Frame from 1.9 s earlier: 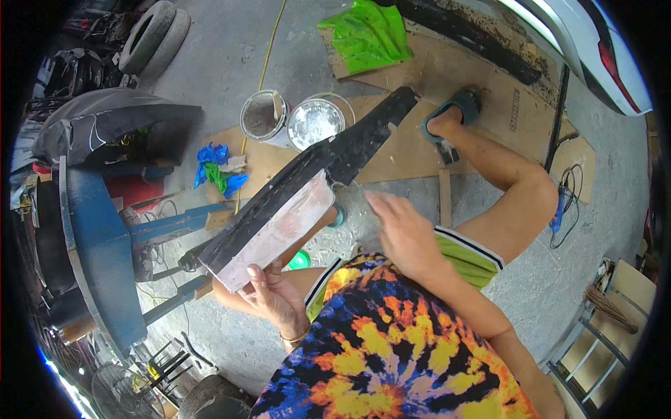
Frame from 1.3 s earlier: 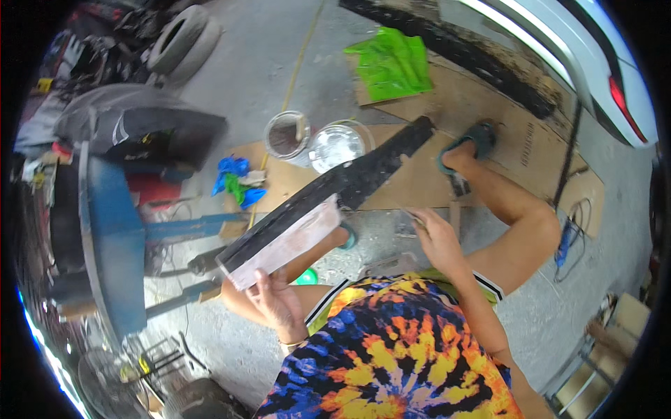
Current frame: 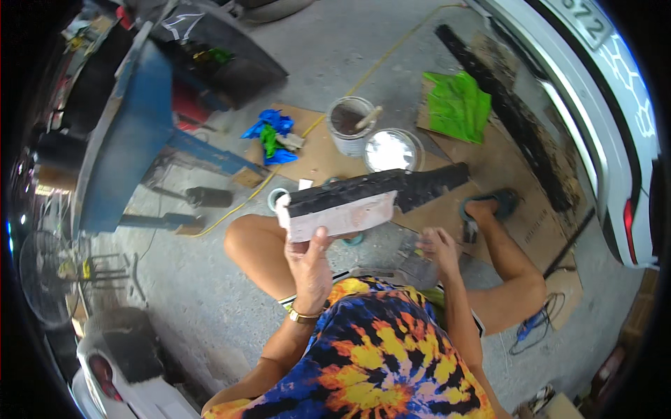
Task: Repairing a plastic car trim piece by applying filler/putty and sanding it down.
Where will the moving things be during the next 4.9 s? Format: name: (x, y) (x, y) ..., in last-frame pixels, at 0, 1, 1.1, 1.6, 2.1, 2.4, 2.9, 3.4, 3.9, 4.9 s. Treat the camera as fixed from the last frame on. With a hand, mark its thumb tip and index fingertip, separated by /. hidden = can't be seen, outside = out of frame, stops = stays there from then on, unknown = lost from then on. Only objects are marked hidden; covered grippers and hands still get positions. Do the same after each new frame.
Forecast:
black plastic trim piece with filler: (369, 199) (365, 193) (360, 187) (356, 197) (377, 178) (374, 179) (379, 167) (357, 163) (368, 161) (361, 170)
left hand: (321, 231)/(307, 214) (313, 228)/(306, 212) (311, 226)/(304, 206) (306, 253)/(304, 232) (225, 245)/(239, 254) (212, 265)/(221, 271) (307, 300)/(324, 300) (220, 294)/(243, 275) (237, 199)/(237, 196) (235, 196)/(242, 198)
right hand: (432, 231)/(426, 234) (427, 188)/(424, 192) (425, 182)/(423, 185) (421, 189)/(416, 187) (433, 175)/(423, 170) (434, 177)/(425, 175) (440, 175)/(433, 178) (433, 155)/(429, 153) (433, 155)/(432, 153) (440, 158)/(430, 156)

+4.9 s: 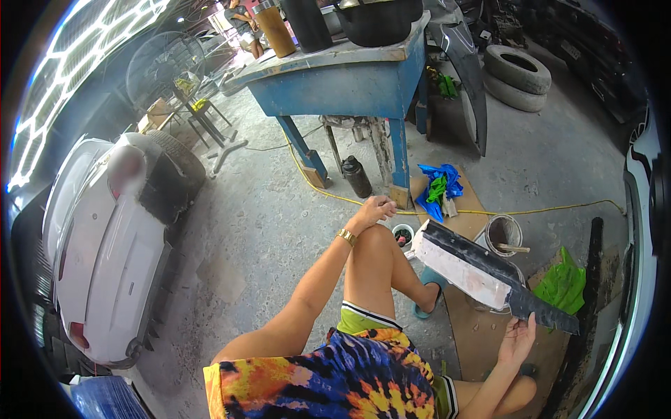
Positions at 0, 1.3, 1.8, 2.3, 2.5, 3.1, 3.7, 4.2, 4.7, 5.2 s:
black plastic trim piece with filler: (488, 275) (487, 293) (487, 292) (503, 291) (511, 287) (532, 290) (555, 286) (515, 313) (485, 307) (514, 281)
left hand: (393, 203)/(394, 208) (385, 201)/(384, 206) (389, 198)/(390, 204) (435, 231)/(460, 258) (467, 256)/(494, 277) (523, 289)/(539, 271) (543, 297)/(562, 273) (496, 309)/(526, 300) (506, 273)/(501, 292) (501, 265)/(491, 284)
right hand: (534, 314)/(530, 308) (532, 319)/(531, 315) (533, 319)/(532, 312) (534, 318)/(533, 315) (533, 321)/(530, 319) (532, 320)/(527, 316) (542, 320)/(538, 313) (535, 318)/(534, 311) (537, 304)/(536, 297) (544, 268)/(543, 265)

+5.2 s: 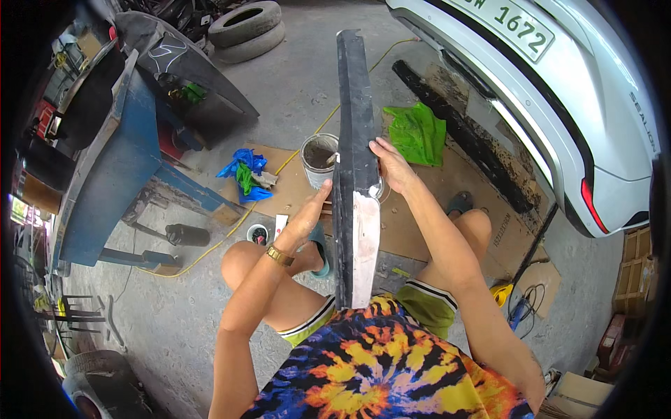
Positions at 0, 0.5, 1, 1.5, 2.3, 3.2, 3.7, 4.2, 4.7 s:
black plastic trim piece with filler: (358, 178) (363, 158) (363, 164) (360, 190) (348, 209) (362, 200) (366, 201) (366, 188) (366, 188)
left hand: (329, 183)/(342, 200) (356, 183)/(347, 193) (354, 183)/(343, 188) (345, 190)/(341, 190) (339, 210)/(337, 213) (350, 211)/(344, 197) (356, 210)/(345, 200) (202, 184)/(203, 186) (271, 310)/(274, 309)
right hand: (371, 143)/(371, 141) (379, 127)/(374, 124) (374, 124)/(368, 127) (376, 134)/(370, 141) (397, 267)/(397, 267) (400, 277)/(400, 276) (412, 265)/(412, 266) (422, 253)/(421, 253) (418, 257)/(417, 257)

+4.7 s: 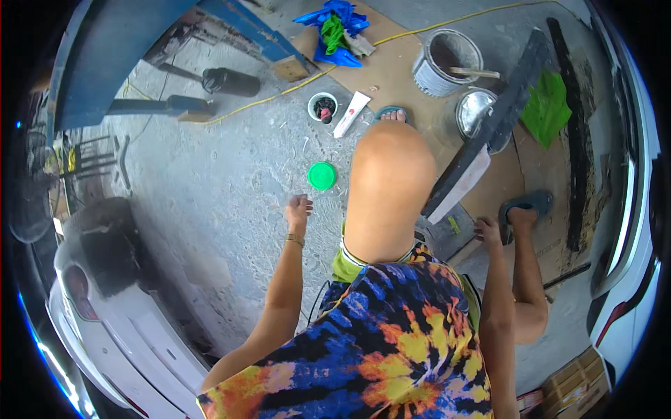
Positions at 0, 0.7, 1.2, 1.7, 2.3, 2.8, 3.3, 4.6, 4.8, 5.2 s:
sandpaper-wrapped sanding block: (506, 235) (506, 235) (506, 235) (506, 235) (538, 282) (561, 327) (508, 272) (455, 196) (457, 200) (473, 211)
scraper with yellow-green grip: (448, 228) (448, 228) (448, 228) (448, 228) (448, 228) (448, 228) (448, 228) (475, 229) (471, 244) (454, 247)
left hand: (305, 194)/(308, 193) (351, 197)/(356, 179) (349, 168)/(351, 168) (382, 138)/(391, 145) (287, 207)/(300, 192) (468, 226)/(474, 211) (466, 267)/(479, 233) (437, 177)/(428, 183) (447, 177)/(438, 185) (464, 193)/(448, 203)
right hand: (478, 220)/(476, 218) (518, 224)/(517, 221) (571, 252)/(570, 240) (504, 255)/(500, 251) (491, 229)/(493, 224) (554, 343)/(556, 339) (487, 260)/(486, 257) (477, 236)/(483, 232) (472, 253)/(481, 250) (447, 257)/(458, 256)

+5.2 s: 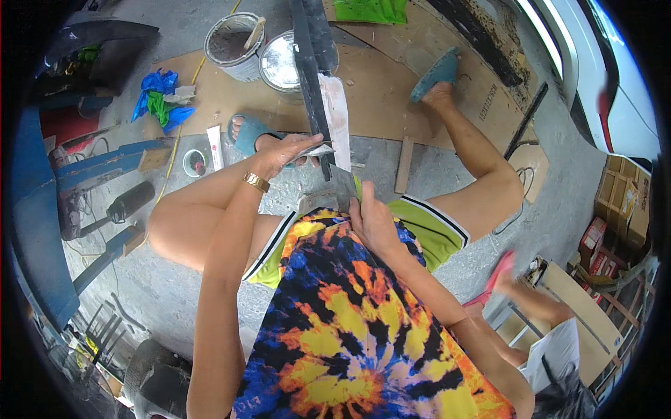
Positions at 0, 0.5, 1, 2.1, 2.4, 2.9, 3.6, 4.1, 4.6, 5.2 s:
black plastic trim piece with filler: (320, 78) (320, 78) (320, 78) (320, 78) (320, 78) (320, 78) (320, 78) (320, 78) (312, 68) (314, 64)
sandpaper-wrapped sanding block: (317, 151) (316, 150) (315, 150) (316, 148) (351, 119) (365, 115) (384, 72) (388, 86) (335, 139) (329, 128)
scraper with yellow-green grip: (349, 189) (345, 185) (371, 161) (375, 155) stops
left hand: (323, 135)/(324, 153) (319, 136)/(321, 152) (314, 135)/(313, 155) (292, 138)/(287, 107) (311, 135)/(294, 104) (335, 130)/(327, 120) (329, 103)/(325, 110) (310, 75)/(304, 85) (307, 140)/(305, 137) (313, 144)/(313, 139)
right hand: (353, 201)/(363, 192) (345, 201)/(353, 192) (375, 176)/(385, 164) (326, 140)/(321, 126) (350, 128)/(349, 123) (341, 115)/(335, 107) (334, 74)/(328, 73) (339, 98)/(343, 95) (326, 152)/(334, 143) (322, 160)/(330, 150)

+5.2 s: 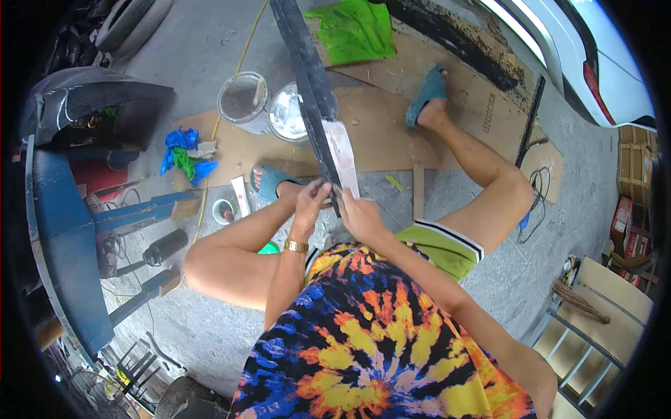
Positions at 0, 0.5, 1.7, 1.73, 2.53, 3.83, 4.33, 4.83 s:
sandpaper-wrapped sanding block: (335, 171) (332, 163) (347, 209) (351, 216) (364, 211) (359, 192) (344, 189) (341, 185)
right hand: (339, 198)/(345, 188) (335, 174)/(340, 162) (349, 218)/(354, 208) (354, 221)/(359, 212) (366, 218)/(372, 213) (356, 195)/(359, 189) (347, 202)/(353, 188) (339, 188)/(346, 173)

